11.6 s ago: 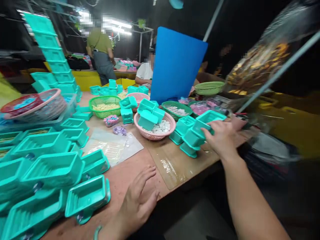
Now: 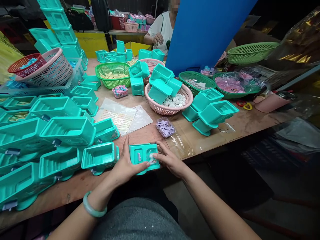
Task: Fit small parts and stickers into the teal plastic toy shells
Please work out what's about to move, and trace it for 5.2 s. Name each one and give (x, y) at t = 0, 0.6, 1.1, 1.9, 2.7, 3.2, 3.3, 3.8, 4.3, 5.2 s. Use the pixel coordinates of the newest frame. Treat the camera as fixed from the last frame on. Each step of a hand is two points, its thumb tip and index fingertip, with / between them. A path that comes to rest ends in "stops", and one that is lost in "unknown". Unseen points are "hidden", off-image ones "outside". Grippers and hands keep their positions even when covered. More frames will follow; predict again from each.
teal plastic toy shell: (145, 158) (144, 165) (128, 148) (128, 142) stops
teal plastic toy shell: (160, 91) (160, 91) (160, 91) (157, 91) (155, 158) (157, 155) stops
small purple plastic part: (139, 157) (139, 167) hidden hidden hidden hidden hidden hidden hidden hidden
small white plastic part: (152, 158) (152, 167) hidden hidden hidden hidden hidden hidden hidden hidden
small purple plastic part: hidden hidden hidden hidden hidden (174, 139) (166, 159) (162, 155) stops
left hand: (149, 162)/(127, 136) (148, 171)/(132, 143) (123, 176)/(120, 161) (160, 156)/(163, 138) (151, 151)/(143, 142) (155, 153)/(148, 144) (156, 152)/(149, 144) (157, 151)/(151, 143) (159, 153)/(152, 143) (154, 152)/(150, 144)
right hand: (153, 153)/(150, 143) (150, 163)/(150, 153) (137, 157)/(141, 135) (155, 92)/(165, 82) (168, 126)/(164, 125) (171, 140)/(170, 140) (169, 155)/(168, 158) (162, 155)/(162, 160) (164, 155)/(162, 159) (161, 154)/(158, 159)

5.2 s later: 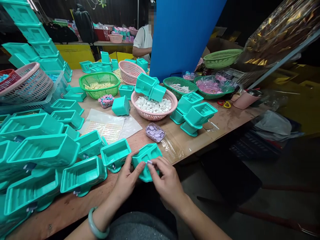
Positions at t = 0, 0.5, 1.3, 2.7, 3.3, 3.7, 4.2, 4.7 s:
teal plastic toy shell: (147, 161) (147, 161) (148, 162) (148, 158) (152, 157) (154, 160) (150, 163) (151, 167)
small purple plastic part: (150, 162) (151, 161) (150, 163) (149, 165) (153, 168) (157, 170) (153, 169) (153, 173)
left hand: (143, 161)/(139, 152) (145, 162)/(142, 151) (145, 165)/(142, 155) (146, 167)/(141, 150) (151, 172)/(144, 157) (153, 174)/(145, 160) (152, 173)/(144, 162) (152, 180)/(145, 164)
right hand: (150, 162)/(148, 168) (151, 161)/(152, 170) (151, 163)/(149, 169) (152, 168)/(147, 171) (156, 171)/(153, 175) (158, 172)/(156, 175) (154, 171)/(155, 182) (153, 175)/(154, 186)

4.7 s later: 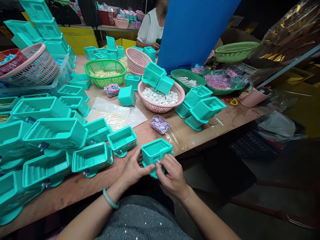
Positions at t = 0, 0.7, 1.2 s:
small purple plastic part: (158, 161) (160, 160) (162, 156)
left hand: (157, 167)/(150, 153) (158, 163)/(151, 153) (159, 160)/(152, 148)
right hand: (158, 163)/(159, 172) (160, 162)/(159, 170) (164, 158)/(160, 164)

